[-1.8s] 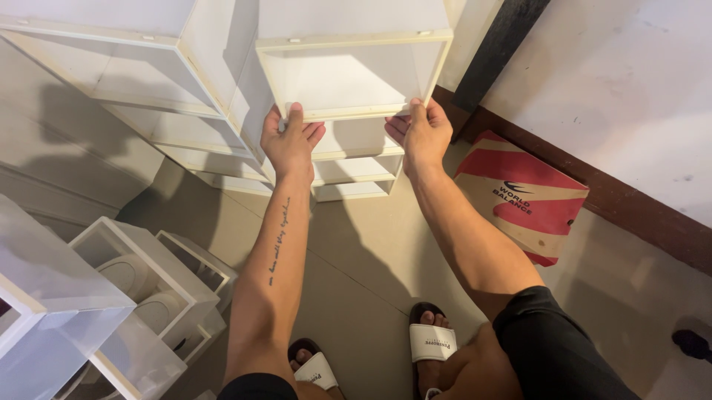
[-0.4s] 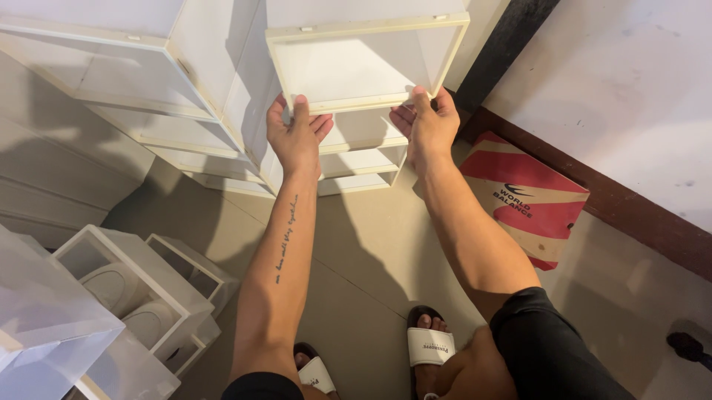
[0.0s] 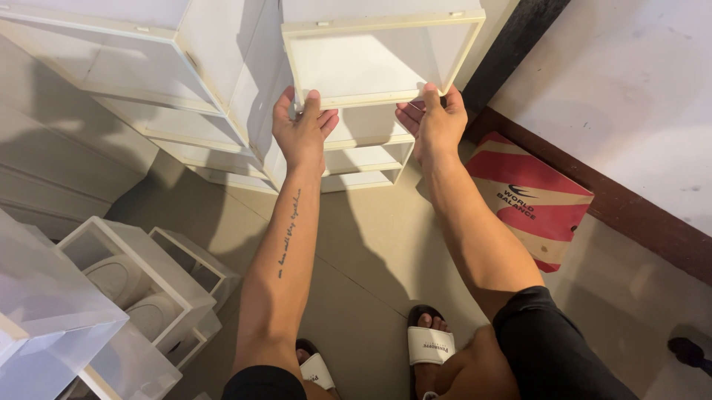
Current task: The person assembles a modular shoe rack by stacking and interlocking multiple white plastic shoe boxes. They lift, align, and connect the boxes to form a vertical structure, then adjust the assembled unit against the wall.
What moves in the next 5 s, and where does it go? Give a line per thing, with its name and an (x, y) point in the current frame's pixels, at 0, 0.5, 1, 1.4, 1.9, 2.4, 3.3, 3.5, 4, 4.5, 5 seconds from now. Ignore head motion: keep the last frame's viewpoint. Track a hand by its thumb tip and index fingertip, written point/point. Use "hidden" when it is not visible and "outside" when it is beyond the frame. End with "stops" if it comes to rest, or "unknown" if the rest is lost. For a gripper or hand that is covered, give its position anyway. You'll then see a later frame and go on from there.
stack of white plastic shoe boxes: (374, 87) (373, 88) (368, 89) (374, 100) (309, 136) stops
white plastic shoe box unit: hidden hidden hidden hidden hidden outside outside outside outside (604, 280) (604, 280)
left hand: (314, 93)/(295, 90) (310, 95)/(287, 92) (307, 95)/(292, 105) (319, 107)/(303, 118) (491, 171)/(476, 174) outside outside outside (638, 231)/(619, 220) (555, 190)/(545, 187) (208, 145)/(191, 144)
right hand: (431, 85)/(430, 85) (425, 88)/(443, 87) (422, 86)/(439, 88) (431, 97)/(445, 101) (547, 159)/(545, 161) outside outside outside (710, 257)/outside (625, 210)/(652, 186) (392, 131)/(385, 114)

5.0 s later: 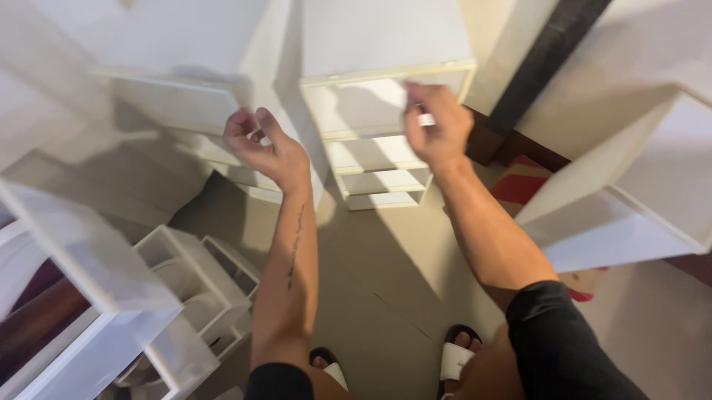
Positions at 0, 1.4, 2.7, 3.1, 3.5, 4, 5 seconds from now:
stack of white plastic shoe boxes: (384, 106) (384, 106) (376, 88) stops
stack of white plastic shoe boxes: (200, 111) (227, 104) (230, 111) stops
left hand: (265, 112)/(251, 112) (293, 86)/(289, 69) (298, 91)/(291, 63) (300, 93)/(293, 67) (298, 93)/(290, 70) (294, 98)/(287, 76) (310, 90)/(288, 67)
right hand: (416, 99)/(410, 83) (357, 122)/(361, 103) (318, 127)/(315, 96) (318, 125)/(316, 95) (318, 126)/(313, 96) (317, 126)/(309, 99) (311, 144)/(326, 140)

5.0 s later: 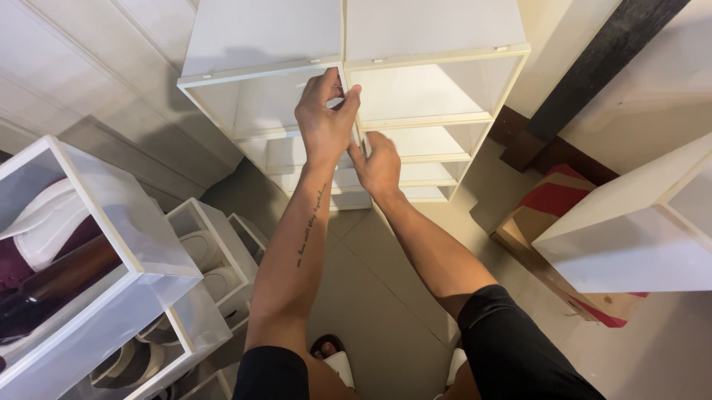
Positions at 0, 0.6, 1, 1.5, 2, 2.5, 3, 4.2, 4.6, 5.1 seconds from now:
stack of white plastic shoe boxes: (425, 94) (431, 93) (437, 101) (442, 101) (445, 104) (444, 108) (447, 108) (446, 122) (445, 131) (445, 131)
stack of white plastic shoe boxes: (278, 106) (278, 108) (298, 113) (304, 114) (304, 116) (304, 120) (306, 125) (299, 134) (294, 150) (302, 157)
left hand: (358, 90)/(339, 66) (360, 90)/(342, 68) (350, 148)/(349, 147) (361, 159)/(365, 163) (362, 160)/(369, 166) (363, 159)/(370, 167) (371, 181)/(376, 173) (369, 176)/(369, 172) (324, 203)/(299, 213) (300, 206)/(296, 216)
right hand: (351, 143)/(365, 141) (355, 140)/(365, 151) (366, 145)/(375, 138) (388, 160)/(386, 159) (392, 155)/(389, 162) (391, 156)/(390, 166) (395, 165)/(385, 165) (392, 179)/(390, 174) (389, 211)/(384, 198) (382, 218)/(377, 202)

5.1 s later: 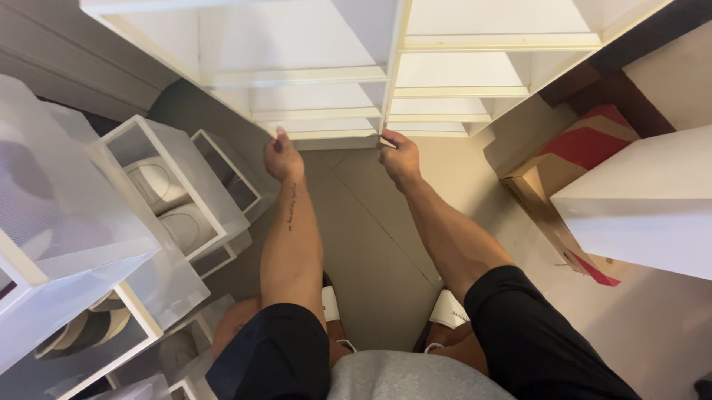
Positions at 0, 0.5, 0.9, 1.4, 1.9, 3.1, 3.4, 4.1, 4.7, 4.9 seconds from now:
stack of white plastic shoe boxes: (484, 53) (493, 51) (508, 57) (489, 71) (487, 75) (484, 78) (485, 78) (481, 77) (486, 78) (487, 78)
stack of white plastic shoe boxes: (289, 61) (290, 62) (281, 62) (273, 69) (262, 74) (262, 77) (263, 77) (269, 76) (259, 74) (259, 74)
left hand: (286, 127)/(280, 139) (324, 138)/(334, 152) (361, 128)/(361, 132) (355, 127)/(357, 133) (349, 128)/(352, 134) stops
right hand: (385, 153)/(381, 132) (404, 128)/(406, 125) (416, 119)/(410, 122) (409, 124)/(403, 129) (407, 125)/(400, 130) stops

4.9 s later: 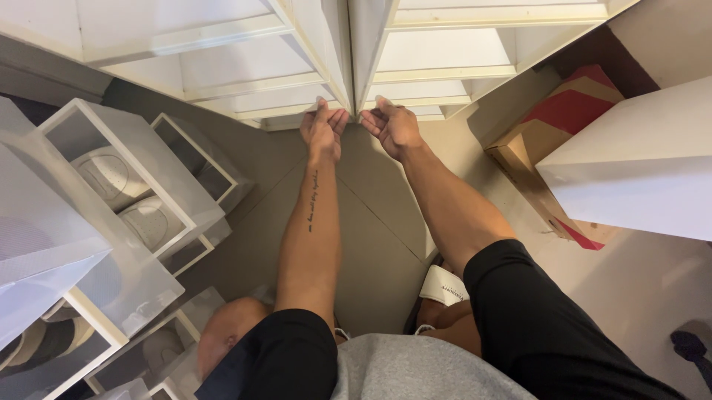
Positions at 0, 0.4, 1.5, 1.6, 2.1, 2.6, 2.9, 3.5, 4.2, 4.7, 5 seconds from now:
stack of white plastic shoe boxes: (467, 42) (453, 40) (462, 40) (463, 39) (451, 42) (454, 39) (450, 36) (442, 28) (457, 10) (453, 0) outside
stack of white plastic shoe boxes: (217, 47) (226, 47) (257, 46) (259, 46) (251, 48) (256, 48) (255, 43) (247, 35) (248, 19) (238, 14) (239, 11)
left hand: (321, 100)/(325, 106) (326, 103)/(330, 107) (337, 103)/(339, 106) (337, 104)/(340, 108) (333, 106)/(336, 108) (345, 101)/(346, 111) (351, 104)/(350, 93) (370, 87)/(356, 81) (362, 80)/(355, 78) (327, 57)/(321, 54) (324, 54)/(328, 61)
right hand: (384, 101)/(375, 103) (382, 100)/(374, 104) (381, 100)/(374, 108) (383, 100)/(377, 109) (366, 107)/(382, 119) (362, 108)/(359, 96) (363, 104)/(360, 95) (365, 103)/(363, 102) (379, 92)/(378, 90) (357, 69)/(357, 56) (343, 62)/(360, 60)

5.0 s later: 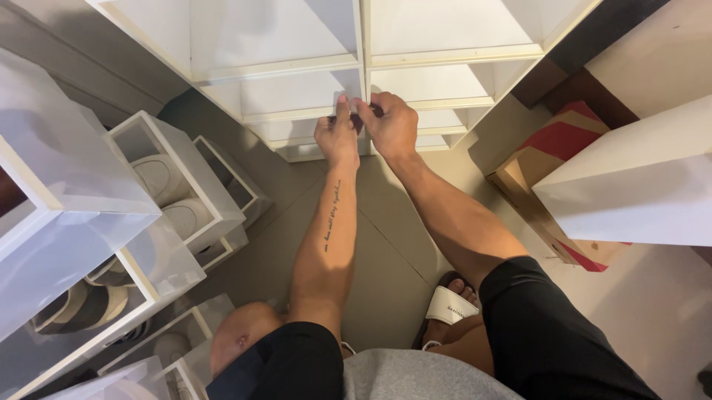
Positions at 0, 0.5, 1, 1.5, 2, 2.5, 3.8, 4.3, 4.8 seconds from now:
stack of white plastic shoe boxes: (451, 56) (450, 55) (450, 46) (457, 36) (459, 24) (450, 11) (466, 24) (464, 24) (472, 26)
stack of white plastic shoe boxes: (276, 64) (273, 60) (269, 51) (268, 43) (264, 34) (251, 27) (259, 39) (275, 39) (288, 33)
left hand: (342, 98)/(345, 104) (379, 93)/(356, 81) (374, 73)/(364, 76) (378, 44)/(346, 32) (378, 32)/(358, 32) outside outside/(358, 0) (258, 74)/(221, 101) (224, 57)/(218, 70)
right hand: (357, 103)/(371, 102) (367, 103)/(371, 105) (369, 104)/(376, 108) (361, 103)/(375, 104) (362, 99)/(375, 102) (357, 96)/(371, 89) (397, 60)/(388, 80) (408, 75)/(406, 88) (520, 37)/(555, 26)

